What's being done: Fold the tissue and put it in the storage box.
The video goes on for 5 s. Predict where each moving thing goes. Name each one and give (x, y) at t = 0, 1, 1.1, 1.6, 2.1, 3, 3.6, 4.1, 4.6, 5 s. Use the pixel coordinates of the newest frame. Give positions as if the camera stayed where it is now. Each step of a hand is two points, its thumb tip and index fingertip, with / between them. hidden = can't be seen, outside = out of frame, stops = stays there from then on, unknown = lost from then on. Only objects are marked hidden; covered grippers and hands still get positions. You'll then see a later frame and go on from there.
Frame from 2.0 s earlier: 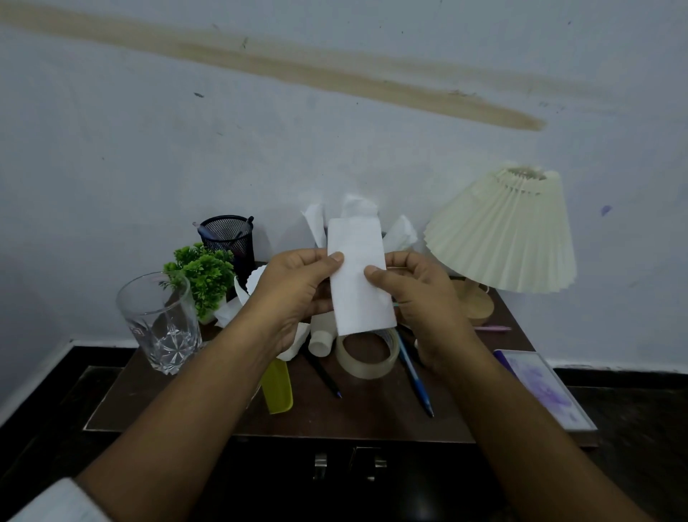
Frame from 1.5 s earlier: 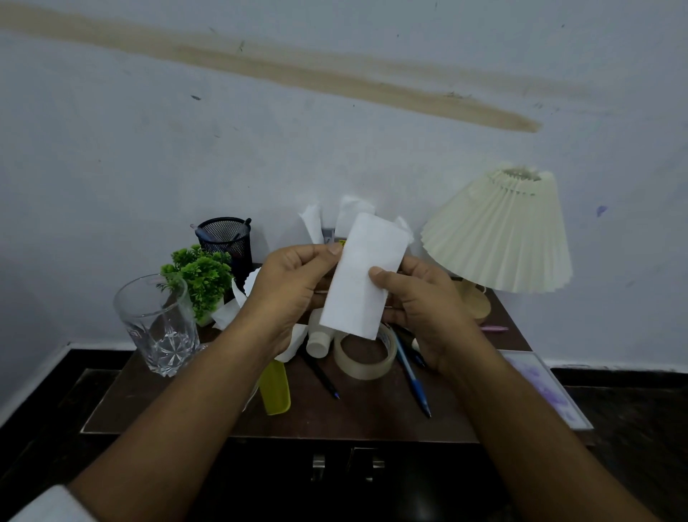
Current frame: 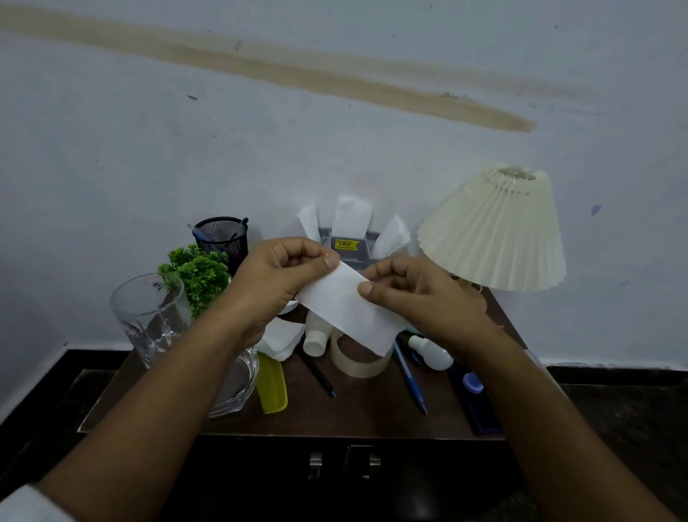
white folded tissue: (353, 307) (332, 307) (336, 292) (344, 234) (348, 195) (350, 211) (350, 212) (351, 213) (349, 218) (347, 221)
left hand: (333, 261)/(337, 262) (325, 249)/(334, 253) (330, 255)/(337, 245) (332, 248)/(322, 246) (329, 232)/(342, 207) (338, 239)/(339, 222) (337, 233)/(341, 219) (339, 234)/(344, 222) (340, 240)/(343, 228) (331, 231)/(339, 218)
right hand: (364, 285)/(363, 289) (342, 301)/(344, 293) (345, 291)/(346, 285) (369, 258)/(366, 251) (358, 251)/(361, 215) (353, 265)/(351, 242) (356, 253)/(360, 228) (356, 243)/(365, 214) (354, 256)/(356, 229) (363, 245)/(362, 221)

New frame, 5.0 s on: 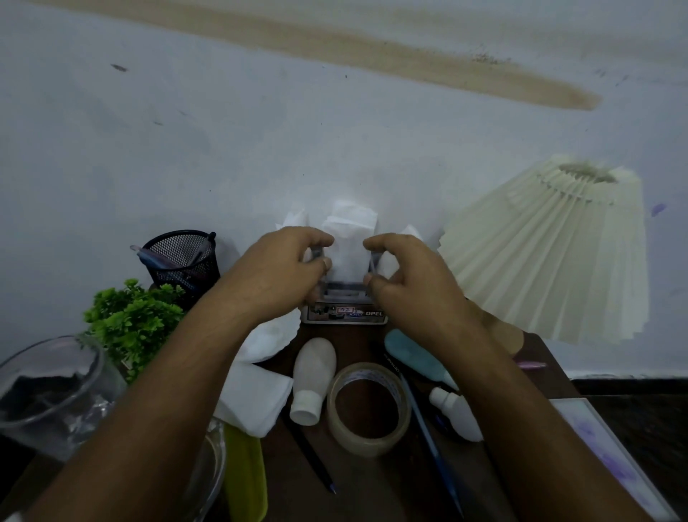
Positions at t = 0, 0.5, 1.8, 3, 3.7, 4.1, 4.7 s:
white folded tissue: (253, 396) (253, 396) (301, 347) (354, 336) (351, 337) (346, 355) (300, 327)
left hand: (325, 254)/(335, 234) (257, 296)/(273, 300) (287, 308)/(287, 307) (341, 328)/(342, 284) (299, 310)/(298, 306) (334, 313)/(335, 291) (270, 266)/(274, 273)
right hand: (368, 272)/(367, 237) (270, 400)/(271, 374) (316, 319)/(327, 292) (377, 295)/(390, 259) (380, 316)/(379, 318) (350, 337)/(346, 345) (362, 348)/(357, 356)

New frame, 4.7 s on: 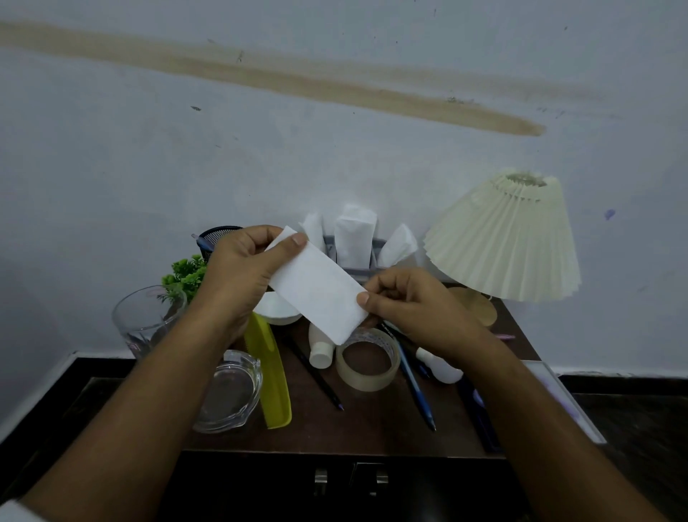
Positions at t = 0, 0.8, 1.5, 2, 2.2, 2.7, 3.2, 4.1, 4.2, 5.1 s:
white folded tissue: (317, 287) (334, 287) (355, 271) (354, 249) (360, 234) (361, 230) (360, 233) (360, 243) (360, 244) (356, 249)
left hand: (300, 237)/(301, 244) (303, 250)/(307, 254) (338, 268)/(333, 264) (336, 247)/(341, 242) (334, 246)/(347, 237) (335, 244)/(348, 236) (340, 257)/(343, 238) (341, 268)/(344, 248) (344, 268)/(346, 246) (344, 257)/(347, 237)
right hand: (361, 296)/(358, 303) (341, 298)/(361, 253) (363, 283)/(374, 267) (373, 269)/(363, 261) (379, 262)/(369, 246) (375, 266)/(371, 242) (366, 274)/(368, 250) (366, 273)/(369, 252) (366, 275)/(368, 255) (368, 267)/(366, 242)

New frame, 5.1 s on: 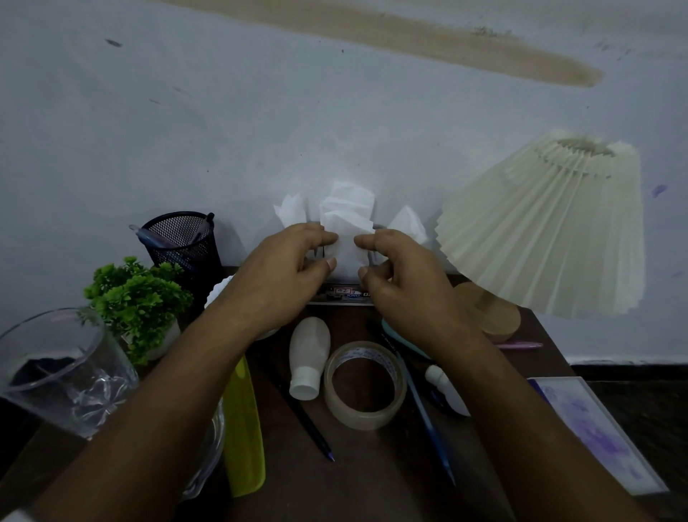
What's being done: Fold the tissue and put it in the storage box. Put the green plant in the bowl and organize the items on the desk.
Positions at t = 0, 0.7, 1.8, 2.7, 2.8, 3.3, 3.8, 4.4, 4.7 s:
white scalloped bowl: (220, 294) (220, 294) (220, 294) (235, 300) (238, 295) (247, 267) (241, 285) stops
small green potted plant: (136, 305) (136, 305) (136, 305) (136, 305) (136, 305) (136, 305) (136, 305) (115, 298) (119, 260)
left hand: (332, 254)/(336, 227) (316, 249)/(305, 264) (279, 250)/(288, 248) (93, 152)/(163, 193) (82, 147)/(157, 187) (28, 134)/(114, 168) outside/(54, 220) (46, 211)/(105, 264) (12, 158)/(100, 218)
right hand: (364, 267)/(360, 233) (370, 278)/(360, 272) (338, 302)/(333, 274) (256, 318)/(247, 315) (255, 310)/(251, 310) (262, 285)/(264, 286) (185, 315)/(206, 287) (134, 335)/(151, 278) (137, 296)/(158, 239)

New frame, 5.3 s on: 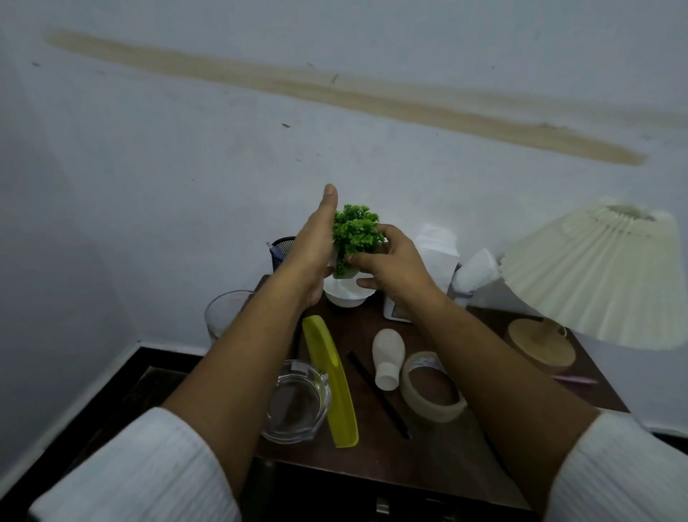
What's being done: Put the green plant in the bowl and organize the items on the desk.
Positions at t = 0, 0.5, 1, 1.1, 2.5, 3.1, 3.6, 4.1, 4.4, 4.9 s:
small green potted plant: (355, 237) (354, 259) (356, 264) (354, 263) (349, 266) stops
clear drinking glass: (228, 314) (228, 314) (228, 314) (228, 314) (221, 346) (274, 394) (280, 386) (244, 343) (242, 336) (242, 336)
clear glass ashtray: (294, 403) (294, 403) (294, 403) (294, 403) (294, 403) (291, 406) (287, 412) (249, 375) (244, 369) (244, 369)
left hand: (331, 190)/(344, 207) (338, 207)/(345, 231) (344, 214)/(366, 241) (342, 214)/(355, 238) (204, 353)/(213, 338) (261, 428)/(270, 371) (276, 453)/(282, 377) (241, 381)/(228, 340) (241, 378)/(224, 377) (325, 416)/(326, 375)
right hand: (348, 259)/(362, 232) (356, 288)/(355, 255) (354, 291)/(352, 267) (354, 292)/(351, 268) (209, 357)/(250, 312) (260, 406)/(299, 352) (288, 433)/(322, 378) (260, 411)/(270, 362) (280, 399)/(285, 352) (365, 439)/(337, 400)

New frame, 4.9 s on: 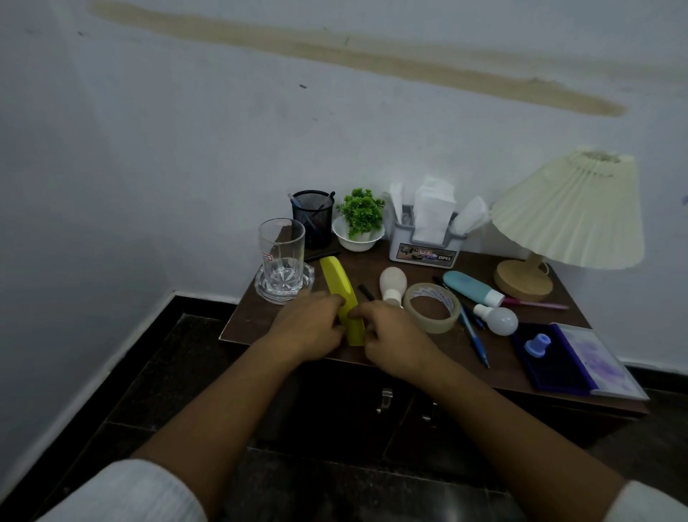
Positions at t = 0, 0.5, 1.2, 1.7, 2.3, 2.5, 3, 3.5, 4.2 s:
black pen: (367, 294) (367, 294) (367, 294) (368, 296) (321, 211) (280, 177) (264, 175) (253, 131) (304, 201)
black pen: (320, 255) (320, 255) (320, 255) (320, 255) (320, 255) (320, 255) (326, 215) (333, 169) (320, 200)
left hand: (342, 326)/(342, 299) (342, 328)/(345, 298) (356, 320)/(354, 298) (350, 299)/(357, 281) (341, 215)/(345, 229) (298, 179)/(299, 173) (269, 167)/(249, 144) (253, 124)/(252, 116) (303, 176)/(303, 171)
right hand: (373, 339)/(351, 315) (373, 339)/(354, 308) (415, 305)/(409, 289) (392, 321)/(386, 306) (362, 270)/(361, 264) (349, 256)/(342, 251) (319, 253)/(310, 250) (334, 184)/(332, 180) (333, 189)/(334, 177)

